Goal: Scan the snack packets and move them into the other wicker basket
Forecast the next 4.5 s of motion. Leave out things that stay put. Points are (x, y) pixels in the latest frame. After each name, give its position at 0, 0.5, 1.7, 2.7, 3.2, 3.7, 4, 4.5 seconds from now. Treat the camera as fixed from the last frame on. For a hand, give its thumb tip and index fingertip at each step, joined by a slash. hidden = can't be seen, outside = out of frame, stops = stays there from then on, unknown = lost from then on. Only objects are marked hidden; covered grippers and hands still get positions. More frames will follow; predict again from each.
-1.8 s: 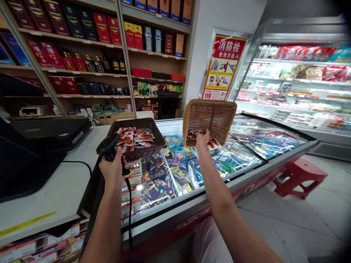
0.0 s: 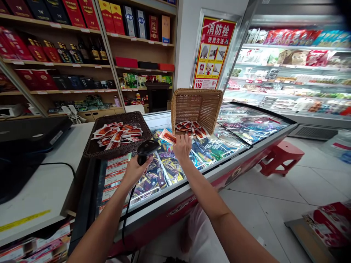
black handheld barcode scanner: (147, 149) (149, 150) (74, 152) (139, 147) (138, 147) (80, 148) (69, 154) (79, 151)
red and white snack packet: hidden hidden hidden (163, 133) (167, 132) (194, 123) hidden hidden
left hand: (155, 157)/(146, 163) (155, 159)/(148, 163) (91, 148)/(91, 155) (148, 155)/(140, 159) (147, 154)/(139, 158) (97, 146)/(95, 152) (85, 149)/(84, 156) (95, 147)/(94, 155)

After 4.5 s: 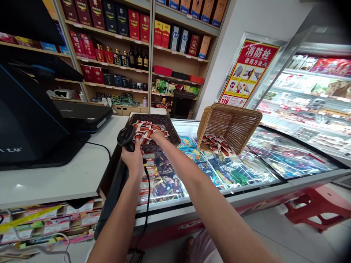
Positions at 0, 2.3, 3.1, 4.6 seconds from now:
black handheld barcode scanner: (127, 137) (132, 137) (134, 136) (171, 146)
left hand: (139, 137)/(135, 143) (143, 138)/(140, 143) (146, 137)/(142, 143) (178, 155)/(168, 159)

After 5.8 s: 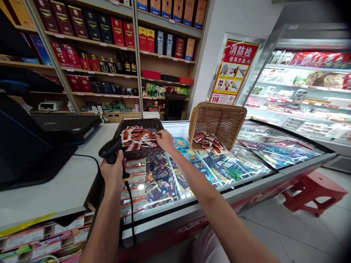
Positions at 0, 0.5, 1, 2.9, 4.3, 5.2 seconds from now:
black handheld barcode scanner: (111, 149) (117, 149) (163, 179) (126, 180) (171, 192) (169, 188)
red and white snack packet: hidden (135, 135) (180, 150) hidden hidden hidden
left hand: (124, 148)/(119, 154) (129, 151)/(125, 156) (172, 189)/(165, 192) (141, 185)/(135, 193) (178, 206)/(168, 208) (180, 203)/(169, 206)
right hand: (158, 134)/(158, 135) (133, 138)/(139, 134) (182, 153)/(185, 147) unknown

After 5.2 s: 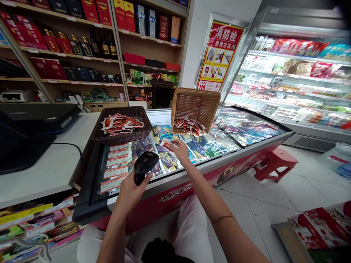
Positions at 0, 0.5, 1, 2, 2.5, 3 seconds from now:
black handheld barcode scanner: (145, 164) (136, 163) (113, 165) (130, 165) (134, 166) (129, 167)
red and white snack packet: (168, 145) (180, 128) hidden hidden hidden hidden
red and white snack packet: hidden hidden (128, 126) (159, 137) (164, 148) (160, 155)
left hand: (153, 175)/(145, 179) (143, 171)/(137, 177) (122, 169)/(119, 177) (140, 174)/(132, 180) (143, 176)/(136, 183) (141, 175)/(132, 181)
right hand: (168, 143)/(171, 143) (181, 127)/(179, 127) (133, 129)/(132, 128) (162, 142)/(162, 141) (169, 150)/(163, 151) (171, 153)/(163, 152)

